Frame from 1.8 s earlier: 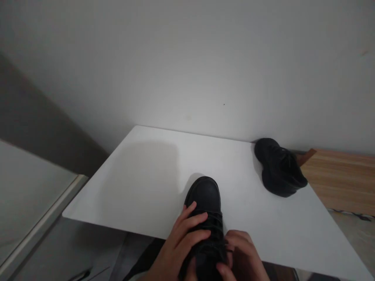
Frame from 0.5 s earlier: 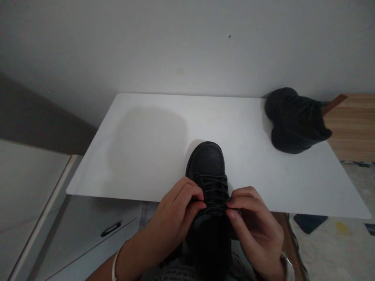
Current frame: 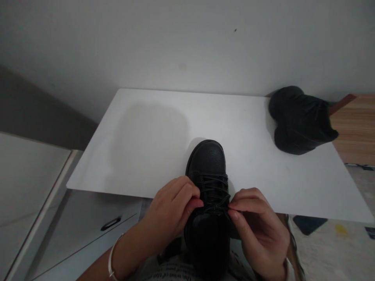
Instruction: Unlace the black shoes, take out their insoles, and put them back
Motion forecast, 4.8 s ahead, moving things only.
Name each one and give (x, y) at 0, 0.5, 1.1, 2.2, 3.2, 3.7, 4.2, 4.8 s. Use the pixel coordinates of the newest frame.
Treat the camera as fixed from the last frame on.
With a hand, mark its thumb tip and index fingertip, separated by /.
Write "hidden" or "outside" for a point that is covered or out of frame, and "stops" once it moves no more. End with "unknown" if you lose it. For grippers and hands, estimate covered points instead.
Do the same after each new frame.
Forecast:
left hand: (200, 195)/(198, 205) (155, 185)/(159, 190) (190, 213)/(202, 210) (190, 210)/(193, 204) (195, 209)/(206, 213) (181, 224)/(194, 232) (148, 190)/(161, 190) (193, 203)/(199, 201)
right hand: (230, 208)/(229, 210) (275, 203)/(274, 204) (250, 235)/(239, 227) (233, 217)/(230, 204) (236, 219)/(228, 221) (249, 220)/(265, 241) (324, 211)/(296, 224) (231, 206)/(231, 208)

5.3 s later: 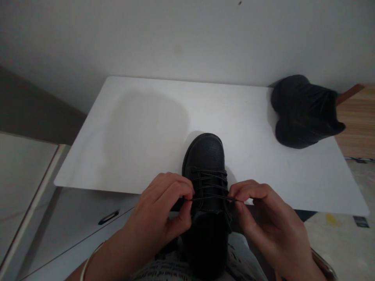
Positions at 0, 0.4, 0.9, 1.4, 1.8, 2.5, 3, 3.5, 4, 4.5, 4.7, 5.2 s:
left hand: (184, 194)/(193, 201) (185, 196)/(195, 202) (194, 204)/(196, 207) (189, 194)/(187, 203) (187, 202)/(187, 198) (166, 190)/(171, 193) outside (187, 192)/(194, 189) (186, 188)/(192, 193) (189, 188)/(193, 188) (185, 184)/(189, 187) (181, 186)/(183, 190)
right hand: (238, 202)/(237, 204) (238, 207)/(237, 199) (234, 207)/(233, 211) (250, 196)/(250, 199) (232, 210)/(234, 188) (267, 187)/(264, 187) outside/(249, 280) (234, 194)/(232, 192) (229, 190)/(230, 193) (229, 194)/(230, 196) (235, 190)/(237, 193) (239, 189)/(242, 194)

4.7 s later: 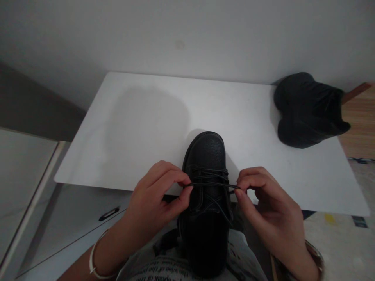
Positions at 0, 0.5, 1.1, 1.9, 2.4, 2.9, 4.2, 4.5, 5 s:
black shoelace: (212, 185) (212, 185) (212, 182) (213, 178) (213, 175) (213, 178) (211, 182) (211, 180) (211, 178)
left hand: (185, 183)/(190, 186) (181, 184)/(184, 189) (184, 186)/(184, 187) (176, 183)/(179, 187) (164, 179)/(169, 183) unknown
right hand: (236, 189)/(238, 192) (240, 188)/(243, 193) (238, 189)/(239, 191) (252, 182)/(251, 189) (258, 181)/(260, 185) (326, 217)/(304, 216) (230, 182)/(230, 185) (233, 179)/(233, 184) (235, 180)/(237, 186)

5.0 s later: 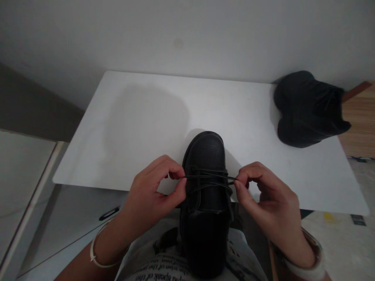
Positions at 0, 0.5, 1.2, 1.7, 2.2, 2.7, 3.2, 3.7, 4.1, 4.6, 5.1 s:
black shoelace: (211, 179) (211, 177) (210, 175) (210, 176) (210, 176) (211, 176) (213, 193) (212, 183) (212, 177) (212, 175) (213, 172)
left hand: (181, 178)/(183, 182) (184, 177)/(185, 180) (175, 170)/(175, 177) (159, 169)/(161, 173) (156, 165)/(157, 167) (158, 173)/(156, 173) (177, 276)/(184, 259) (191, 171)/(195, 168) (190, 168)/(194, 170) (187, 168)/(193, 168) (183, 167)/(187, 167)
right hand: (235, 181)/(237, 187) (236, 179)/(237, 183) (247, 175)/(248, 178) (262, 177)/(266, 181) (289, 170)/(291, 170) (302, 179)/(297, 175) outside/(258, 273) (233, 178)/(231, 173) (232, 175)/(232, 179) (237, 173)/(236, 174) (246, 171)/(248, 172)

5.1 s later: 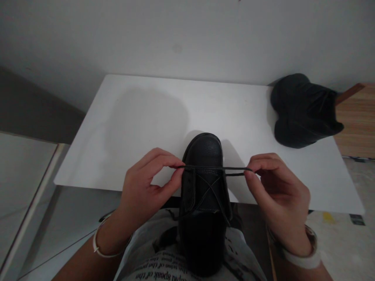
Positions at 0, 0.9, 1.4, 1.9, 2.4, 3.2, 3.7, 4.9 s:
black shoelace: (210, 173) (209, 180) (209, 180) (211, 181) (210, 191) (155, 252) (95, 152) (103, 149)
left hand: (181, 168)/(185, 168) (183, 173)/(183, 174) (175, 166)/(176, 171) (168, 163)/(167, 166) (109, 156)/(113, 159) (162, 220)/(171, 218) (88, 147)/(82, 141) (120, 168)/(122, 159)
right hand: (242, 172)/(243, 173) (234, 177)/(233, 177) (243, 172)/(242, 173) (256, 170)/(257, 170) (324, 170)/(347, 173) (191, 260)/(169, 248) (243, 206)/(232, 204) (231, 207)/(222, 203)

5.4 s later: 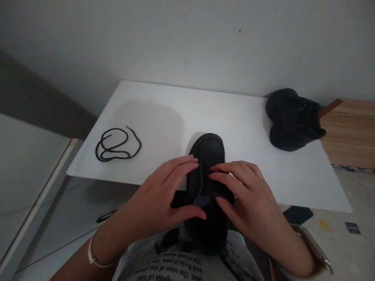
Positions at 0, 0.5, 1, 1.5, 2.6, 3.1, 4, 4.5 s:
black leather shoe: (207, 192) (209, 192) (208, 189) (208, 181) (208, 181) (206, 179) (202, 163) (203, 191)
dark gray insole: hidden hidden hidden hidden hidden (205, 198) (213, 214) hidden
left hand: (206, 214)/(201, 166) (201, 173)/(211, 152) (195, 176)/(208, 158) (195, 174)/(208, 157) (192, 173)/(205, 156) (195, 176)/(205, 159) (199, 210)/(208, 229) unknown
right hand: (219, 190)/(208, 179) (217, 159)/(216, 159) (224, 151)/(226, 145) (192, 208)/(193, 213) (198, 198)/(193, 197) (206, 200)/(200, 207) (266, 190)/(225, 173) (240, 182)/(214, 169)

